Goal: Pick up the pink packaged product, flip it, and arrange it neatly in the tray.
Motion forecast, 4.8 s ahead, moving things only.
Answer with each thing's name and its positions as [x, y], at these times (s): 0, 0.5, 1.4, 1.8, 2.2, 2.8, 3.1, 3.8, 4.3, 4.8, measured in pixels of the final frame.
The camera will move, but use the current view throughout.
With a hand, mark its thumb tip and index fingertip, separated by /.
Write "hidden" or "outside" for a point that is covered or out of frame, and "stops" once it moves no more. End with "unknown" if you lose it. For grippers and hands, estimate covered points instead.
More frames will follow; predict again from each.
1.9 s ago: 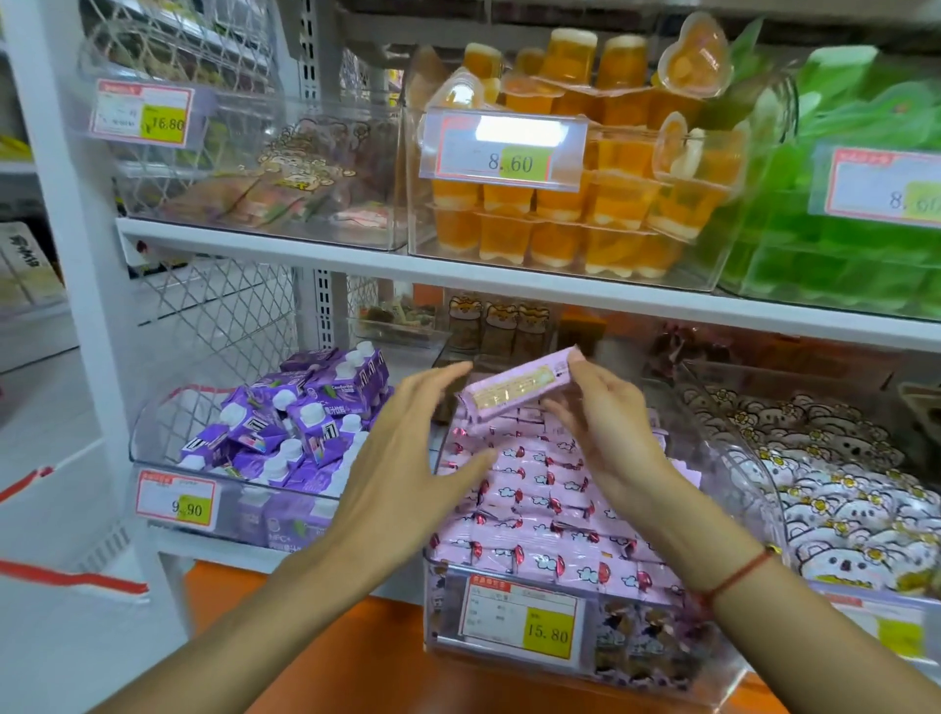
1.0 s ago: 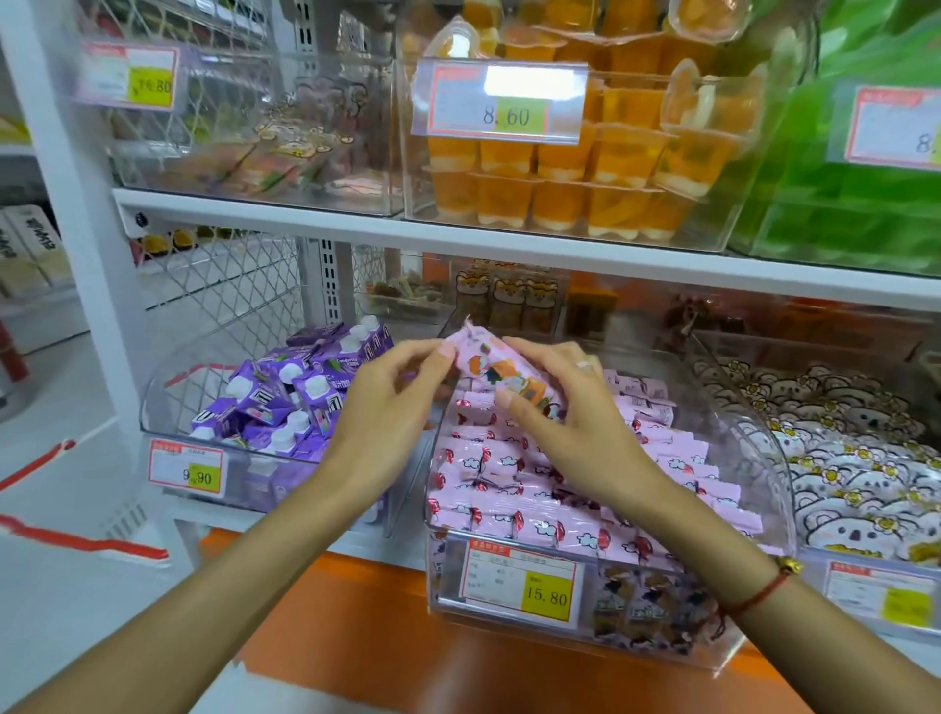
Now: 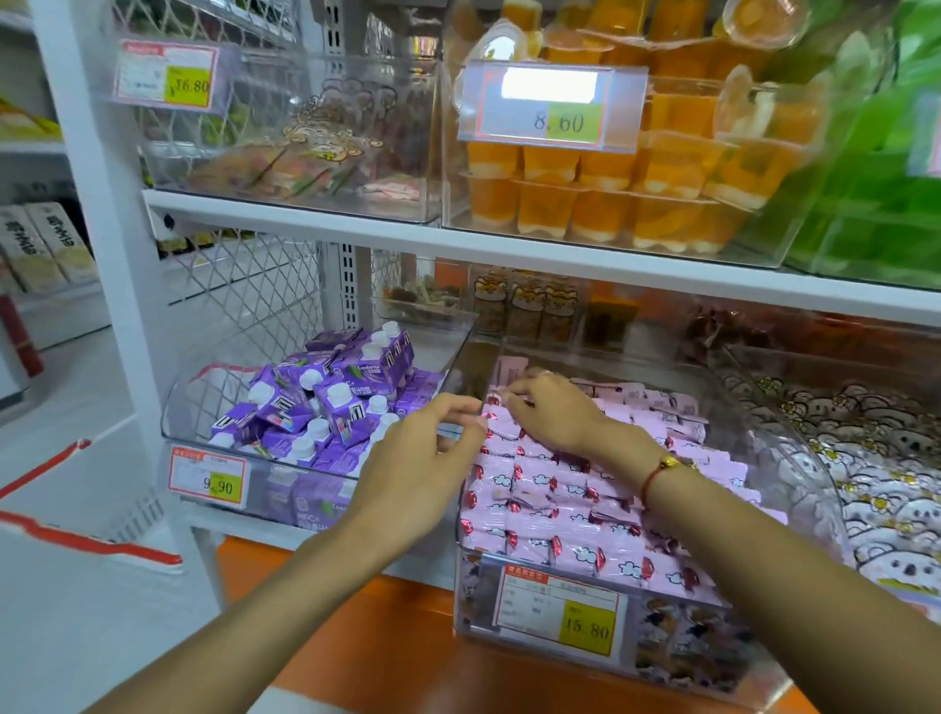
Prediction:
pink snack packet: hidden hidden hidden [533, 355] [562, 363] [569, 358] [622, 353] [532, 396] hidden hidden
left hand: [483, 418]/[492, 411] [483, 419]/[490, 403] [541, 377]/[535, 375] [518, 303]/[525, 313] [502, 331]/[518, 339] [538, 336]/[528, 348] [495, 396]/[483, 359] [483, 418]/[492, 406] [531, 387]/[545, 365] [559, 408]/[560, 405]
right hand: [505, 393]/[518, 414] [521, 408]/[508, 388] [554, 438]/[544, 409] [557, 432]/[546, 410] [561, 407]/[576, 342] [652, 329]/[581, 350] [634, 352]/[646, 345] [530, 393]/[542, 413] [591, 420]/[584, 400] [590, 427]/[584, 409]

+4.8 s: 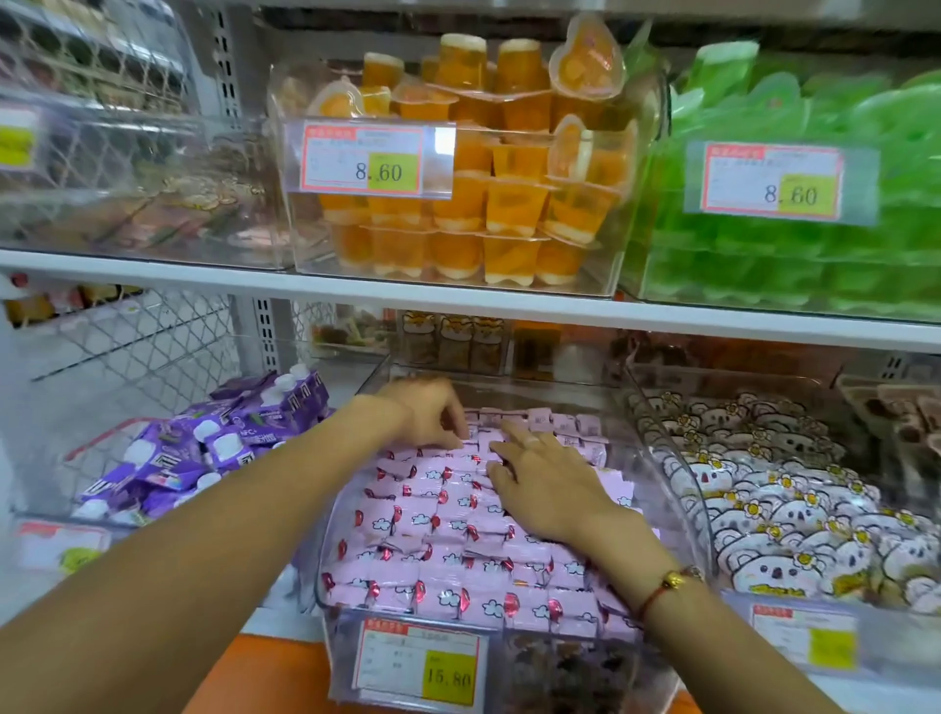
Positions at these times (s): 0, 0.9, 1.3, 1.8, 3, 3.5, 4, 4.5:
pink snack packet: hidden [454, 392] [482, 399] [470, 400] [466, 440] hidden hidden hidden
left hand: [462, 440]/[466, 437] [420, 366]/[434, 359] [430, 370]/[436, 356] [427, 376]/[419, 382] [360, 468]/[368, 448] [483, 422]/[494, 406] [498, 421]/[490, 419] [440, 364]/[449, 363]
right hand: [487, 458]/[488, 439] [458, 435]/[487, 359] [476, 408]/[472, 418] [507, 378]/[488, 373] [485, 435]/[461, 424] [518, 456]/[507, 444] [521, 458]/[507, 438] [488, 426]/[514, 369]

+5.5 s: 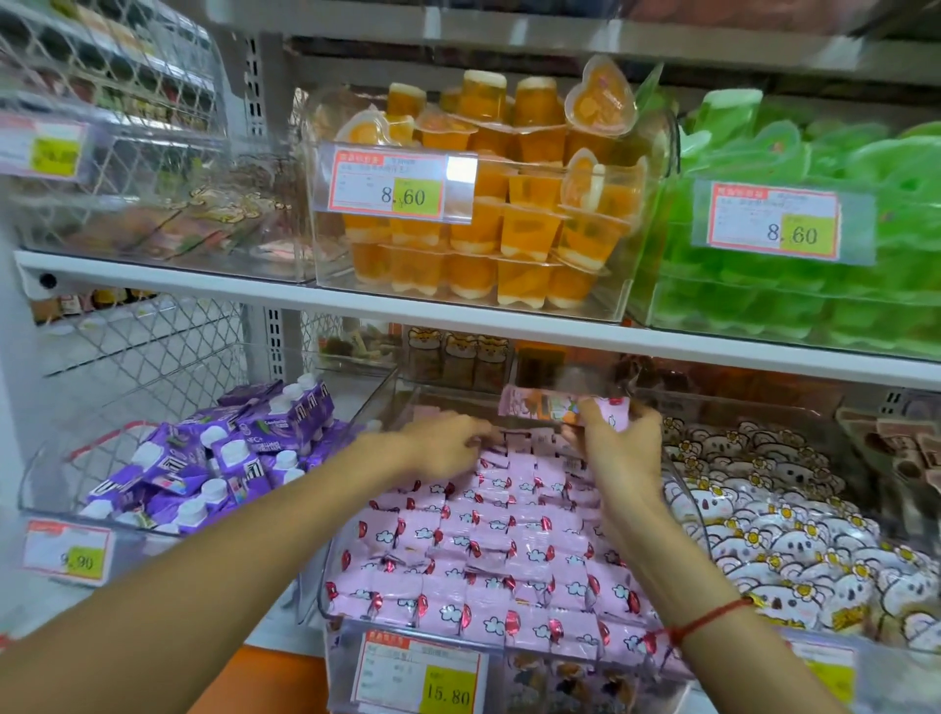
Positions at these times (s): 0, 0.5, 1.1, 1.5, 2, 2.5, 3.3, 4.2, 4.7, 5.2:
pink snack packet: [563, 408] [505, 435] hidden hidden hidden hidden hidden hidden hidden hidden
pink snack packet: hidden hidden hidden [520, 448] [526, 435] [522, 419] [515, 412] [520, 446] hidden hidden
left hand: [477, 446]/[503, 436] [451, 438]/[473, 426] [471, 464]/[497, 452] [507, 476]/[521, 465] [498, 475]/[521, 472] [518, 445]/[525, 399] [495, 418]/[490, 394] [527, 461]/[532, 423] [527, 473]/[539, 453] [519, 476]/[549, 473]
right hand: [582, 397]/[612, 402] [494, 440]/[494, 409] [561, 439]/[544, 423] [517, 463]/[519, 454] [530, 400]/[529, 400] [572, 404]/[557, 405] [536, 407]/[562, 399] [515, 486]/[525, 465] [557, 433]/[558, 430] [546, 448]/[548, 452]

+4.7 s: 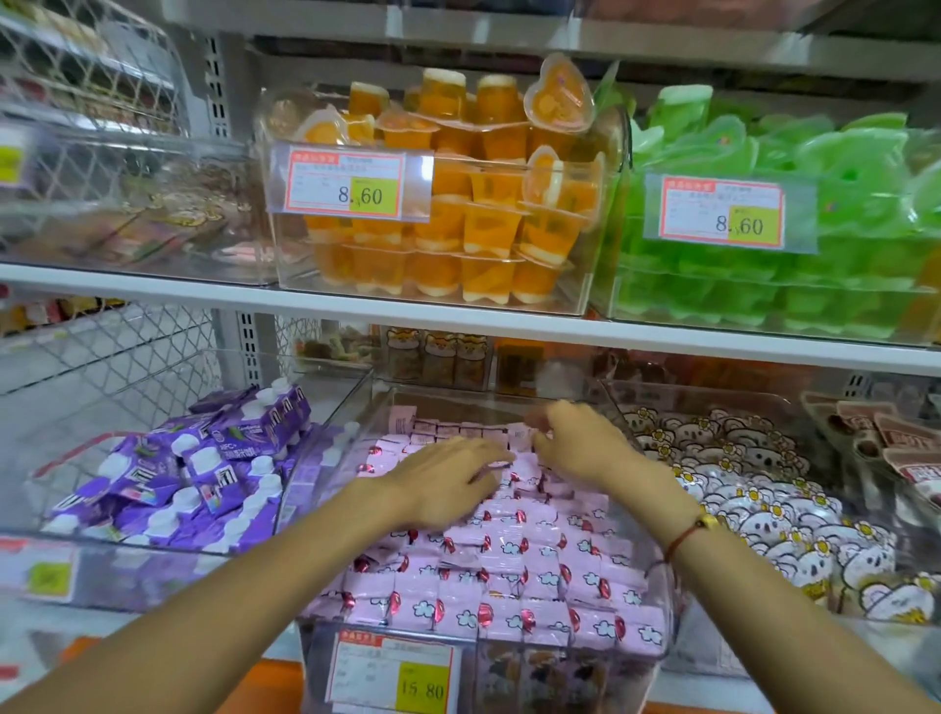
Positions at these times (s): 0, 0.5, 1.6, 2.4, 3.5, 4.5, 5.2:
pink snack packet: hidden hidden [510, 446] [560, 401] [524, 417] hidden hidden
left hand: [502, 469]/[515, 449] [495, 472]/[525, 468] [504, 430]/[523, 430] [498, 450]/[507, 398] [484, 463]/[499, 446] [547, 446]/[544, 449] [535, 401]/[538, 405]
right hand: [532, 428]/[533, 425] [522, 443]/[524, 447] [532, 405]/[525, 405] [545, 411]/[555, 393] [515, 426]/[527, 391] [623, 480]/[611, 466] [606, 435]/[605, 425]

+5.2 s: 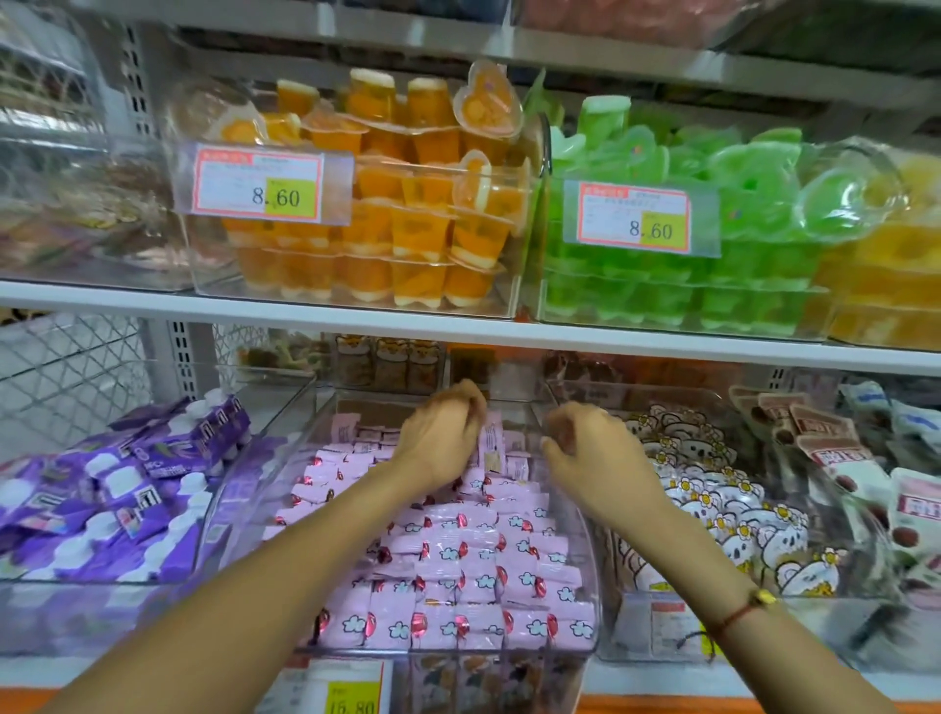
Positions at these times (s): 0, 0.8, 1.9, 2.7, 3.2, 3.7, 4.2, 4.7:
pink snack packet: [493, 442] [513, 407] [520, 421] [499, 453] hidden hidden hidden hidden
left hand: [479, 402]/[482, 407] [459, 445]/[473, 437] [457, 462]/[470, 450] [471, 466]/[487, 461] [283, 483]/[283, 433] [294, 490]/[303, 469] stops
right hand: [545, 434]/[546, 424] [523, 388]/[503, 423] [514, 424]/[531, 408] [515, 462]/[489, 453] [410, 505]/[406, 469] [398, 496]/[421, 512] [362, 452]/[360, 442] [363, 403]/[365, 415]

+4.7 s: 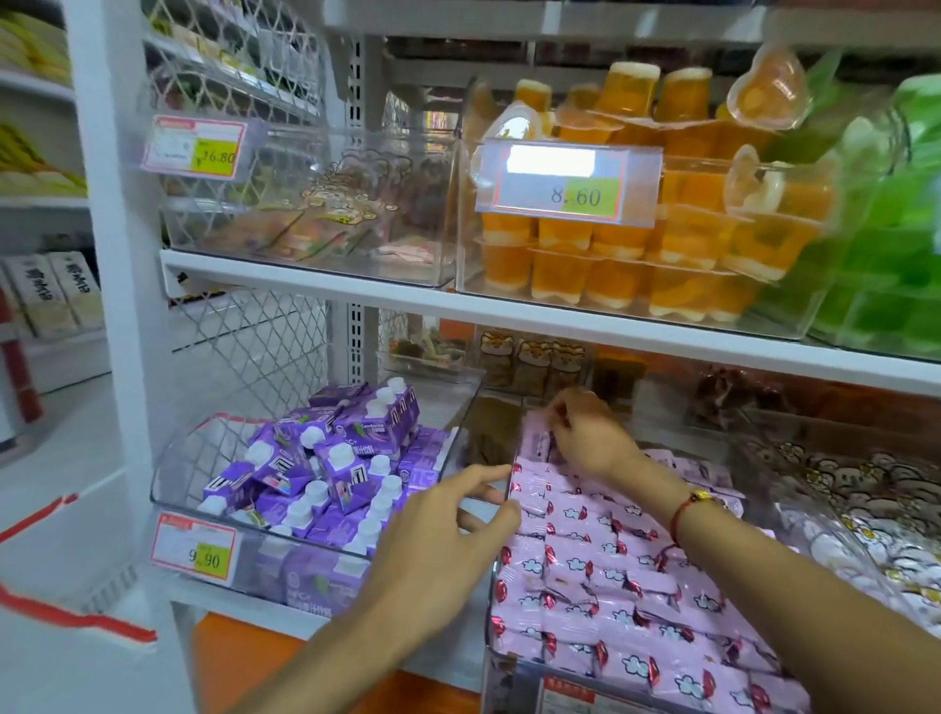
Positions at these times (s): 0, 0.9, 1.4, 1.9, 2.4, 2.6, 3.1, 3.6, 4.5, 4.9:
pink snack packet: hidden [601, 461] [593, 467] [591, 474] [578, 409] [542, 425] hidden hidden hidden hidden
pink snack packet: [535, 434] [535, 434] [535, 434] [535, 434] [535, 434] [535, 434] [535, 434] [540, 420] [547, 396] [568, 451]
left hand: [520, 502]/[527, 470] [596, 506]/[606, 434] [526, 423]/[567, 463] [584, 472]/[577, 438] [517, 493]/[522, 470] [517, 494]/[523, 472] [519, 496]/[519, 473] [563, 426]/[573, 416] [512, 360]/[517, 356] [498, 410]/[524, 419]
right hand: [548, 411]/[548, 423] [669, 439]/[648, 454] [644, 444]/[604, 455] [583, 520]/[582, 399] [573, 408]/[595, 391] [528, 439]/[538, 402] [552, 454]/[534, 437] [602, 500]/[595, 471] [603, 500]/[597, 472] [587, 488]/[587, 427]

